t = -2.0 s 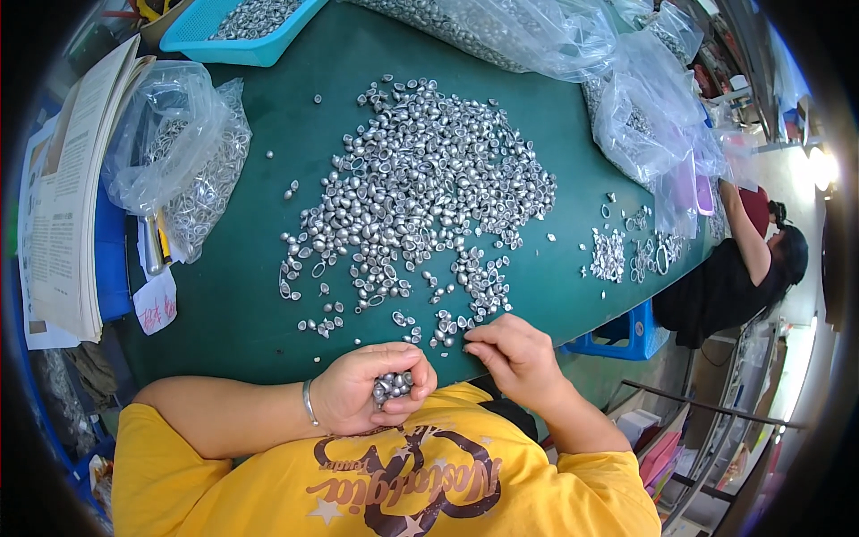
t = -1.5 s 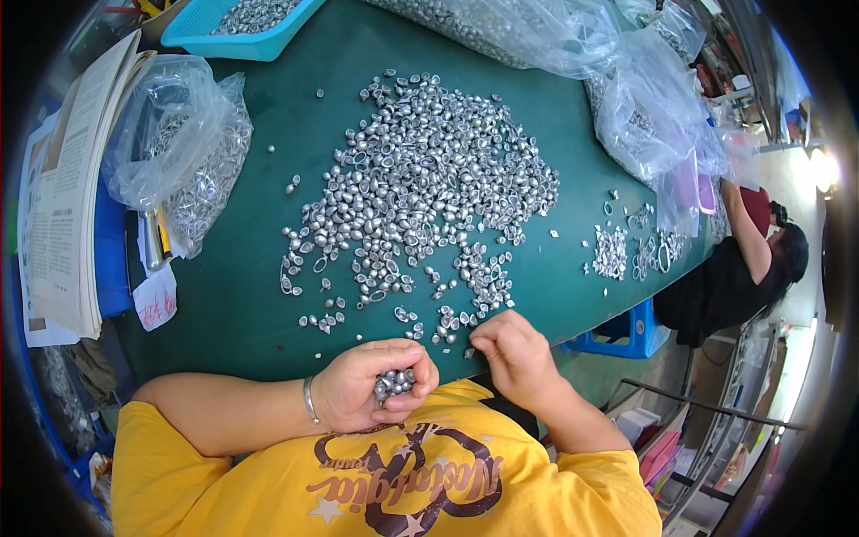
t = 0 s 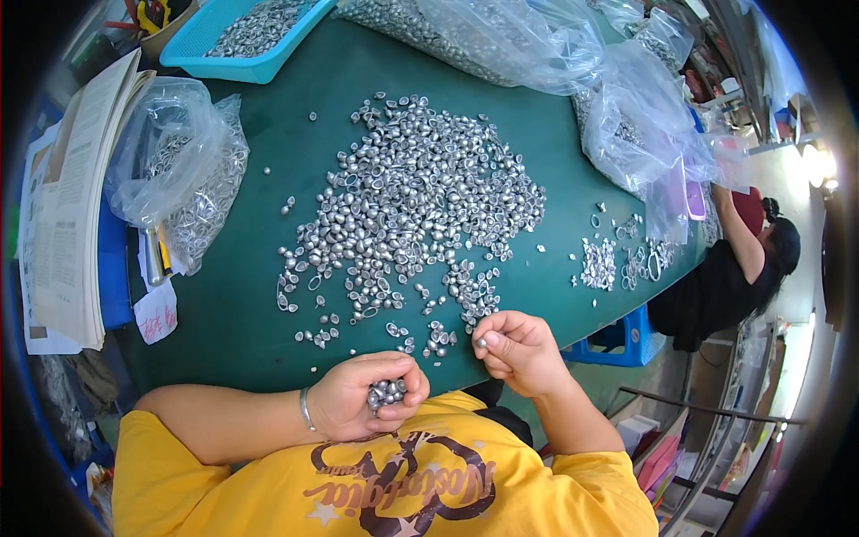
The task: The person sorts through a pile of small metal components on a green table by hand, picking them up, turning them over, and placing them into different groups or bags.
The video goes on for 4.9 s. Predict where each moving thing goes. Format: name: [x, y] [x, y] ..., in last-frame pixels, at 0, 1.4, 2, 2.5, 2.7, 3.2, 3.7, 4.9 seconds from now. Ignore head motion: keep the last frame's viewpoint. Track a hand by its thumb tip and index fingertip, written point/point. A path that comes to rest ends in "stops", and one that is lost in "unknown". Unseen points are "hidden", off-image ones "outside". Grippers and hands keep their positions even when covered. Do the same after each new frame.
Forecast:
small silver metal shell: hidden hidden [452, 341] [449, 346] [452, 342] [493, 350] hidden hidden
right hand: [486, 334]/[477, 333] [364, 36]/[335, 48] [467, 337]/[466, 331] [465, 343]/[460, 335] [464, 341]/[463, 336] [495, 347]/[490, 344] [461, 341]/[460, 335] [479, 329]/[470, 337]

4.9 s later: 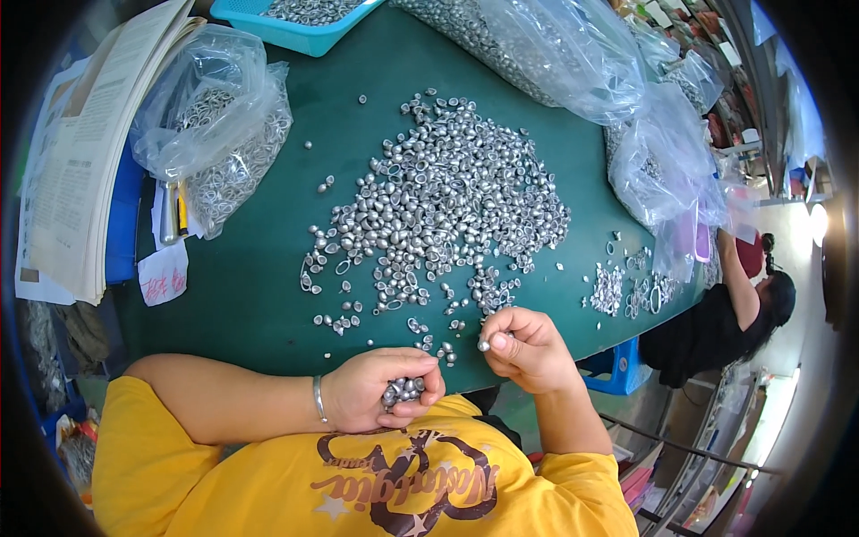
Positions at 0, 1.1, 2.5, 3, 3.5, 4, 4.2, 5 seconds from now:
handful of silver metal shells: [403, 392] [403, 390] [402, 379] [394, 379] [379, 355] [393, 240] [419, 210] [546, 16]
left hand: [429, 360]/[433, 389] [426, 357]/[432, 386] [413, 335]/[440, 369] [417, 349]/[420, 370] [387, 310]/[400, 336] [387, 171]/[415, 170] [414, 142]/[447, 153] outside
right hand: [498, 335]/[487, 342] [516, 357]/[504, 357] [448, 341]/[437, 351] [399, 352]/[397, 342] [417, 264]/[412, 257] [432, 218]/[423, 215] [432, 213]/[418, 212] [430, 202]/[411, 211]

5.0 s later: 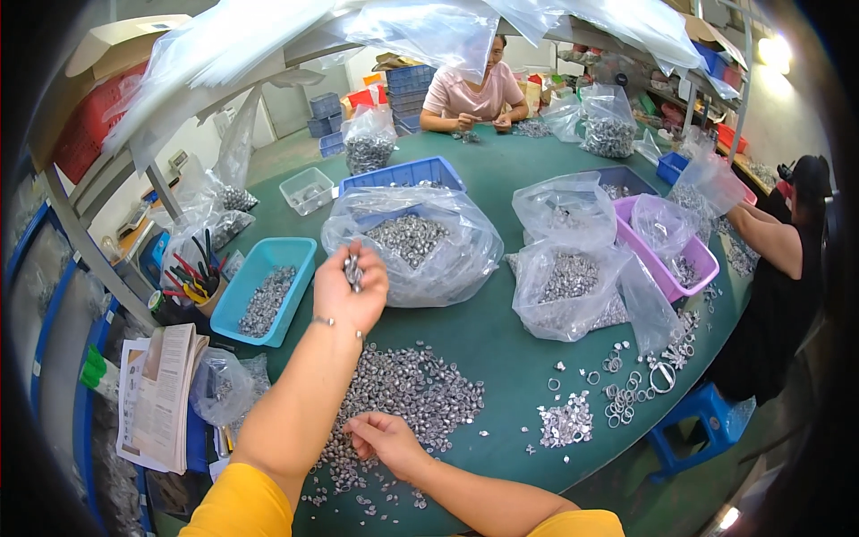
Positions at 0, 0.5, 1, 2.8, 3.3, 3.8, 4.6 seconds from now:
handful of silver metal shells: [353, 271] [366, 224] [367, 227] [371, 225] [377, 222] hidden hidden
left hand: [349, 240]/[361, 239] [342, 218]/[360, 203] [341, 220]/[363, 201] [354, 208]/[370, 197] [357, 202]/[376, 191] [382, 197]/[382, 189] [305, 509]/[301, 499]

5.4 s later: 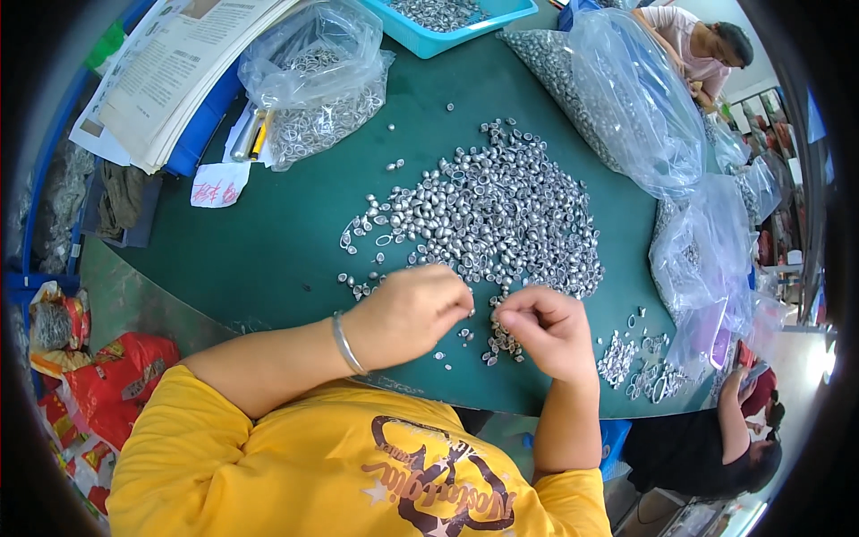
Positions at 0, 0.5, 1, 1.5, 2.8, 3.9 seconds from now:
left hand: [455, 309]/[463, 299] [458, 320]/[467, 313] [446, 274]/[446, 269] [451, 304]/[451, 302] [421, 323]/[428, 317] [412, 310]/[413, 307]
right hand: [511, 314]/[509, 310] [542, 297]/[541, 292] [488, 288]/[485, 286] [478, 327]/[483, 322] [455, 337]/[455, 334] [482, 335]/[479, 333]

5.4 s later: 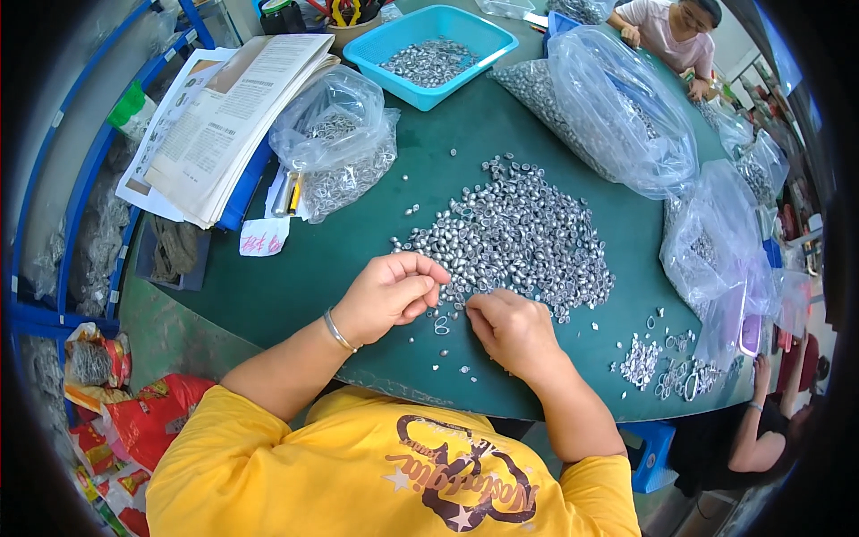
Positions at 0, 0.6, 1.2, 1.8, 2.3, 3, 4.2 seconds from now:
left hand: [430, 282]/[443, 282] [456, 314]/[453, 309] [452, 318]/[452, 312] [446, 302]/[447, 297] [450, 297]/[456, 291] [444, 286]/[445, 280] [445, 297]/[446, 291]
right hand: [477, 311]/[478, 307] [473, 298]/[472, 296] [472, 306]/[476, 309] [493, 304]/[489, 297] [483, 319]/[483, 315] [486, 289]/[484, 286] [487, 311]/[486, 302]

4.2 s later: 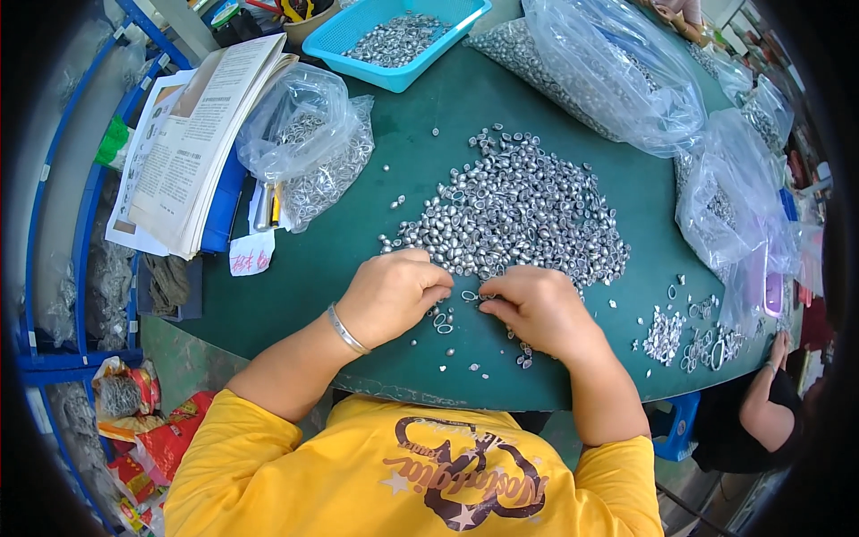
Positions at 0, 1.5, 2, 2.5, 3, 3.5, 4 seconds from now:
left hand: [444, 291]/[445, 285] [472, 298]/[472, 289] [479, 278]/[484, 274] [480, 273]/[486, 271] [485, 296]/[481, 288] [463, 256]/[465, 256] [503, 281]/[508, 275]
right hand: [492, 301]/[490, 291] [508, 279]/[508, 277] [544, 256]/[537, 263] [516, 290]/[515, 284] [505, 282]/[506, 275] [523, 288]/[524, 279] [544, 271]/[541, 265]

